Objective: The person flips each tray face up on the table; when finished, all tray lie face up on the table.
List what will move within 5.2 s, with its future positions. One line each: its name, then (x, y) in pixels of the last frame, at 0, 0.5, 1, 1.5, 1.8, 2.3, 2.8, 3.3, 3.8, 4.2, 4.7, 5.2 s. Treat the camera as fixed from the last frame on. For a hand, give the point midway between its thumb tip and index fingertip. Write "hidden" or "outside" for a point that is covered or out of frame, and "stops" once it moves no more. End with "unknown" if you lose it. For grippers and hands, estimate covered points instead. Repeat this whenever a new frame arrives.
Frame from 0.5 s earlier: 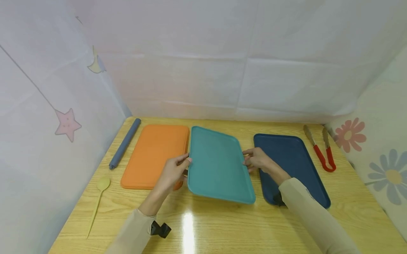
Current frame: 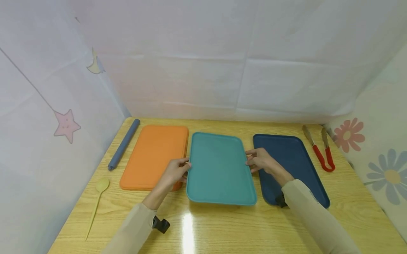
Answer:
left hand: (185, 161) (188, 162) (190, 164) (190, 164) (189, 165) (190, 164) (176, 153) (146, 157) (137, 159) stops
right hand: (240, 158) (243, 154) (244, 154) (244, 155) (243, 155) (244, 155) (240, 147) (215, 147) (196, 147) (188, 149) (185, 148) (176, 153)

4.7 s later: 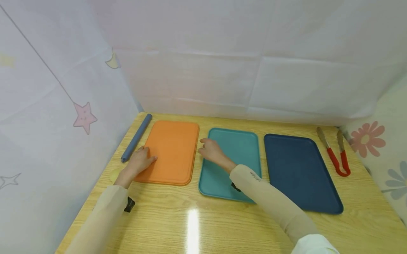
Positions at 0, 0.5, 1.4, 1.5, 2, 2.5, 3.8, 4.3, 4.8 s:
left hand: (147, 152) (146, 152) (148, 148) (148, 148) (148, 148) (150, 149) (148, 158) (148, 173) (149, 179)
right hand: (194, 145) (186, 148) (183, 144) (183, 143) (186, 142) (190, 142) (193, 138) (193, 136) (193, 131)

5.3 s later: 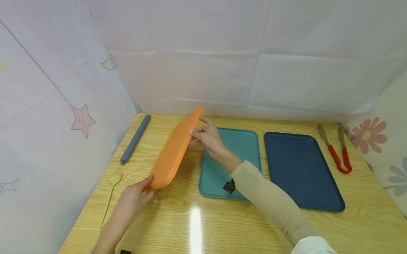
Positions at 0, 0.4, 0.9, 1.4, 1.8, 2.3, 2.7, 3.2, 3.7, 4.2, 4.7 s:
orange tray: (175, 150) (175, 149) (170, 155) (164, 156) (160, 156) (160, 156) (161, 159) (160, 161) (163, 163) (166, 162) (166, 159)
left hand: (148, 183) (152, 184) (150, 174) (135, 173) (124, 169) (118, 164) (123, 161) (126, 150) (132, 152) (135, 156) (135, 153)
right hand: (189, 123) (186, 118) (178, 117) (182, 140) (184, 155) (186, 157) (188, 158) (189, 158) (193, 155) (193, 152) (191, 148)

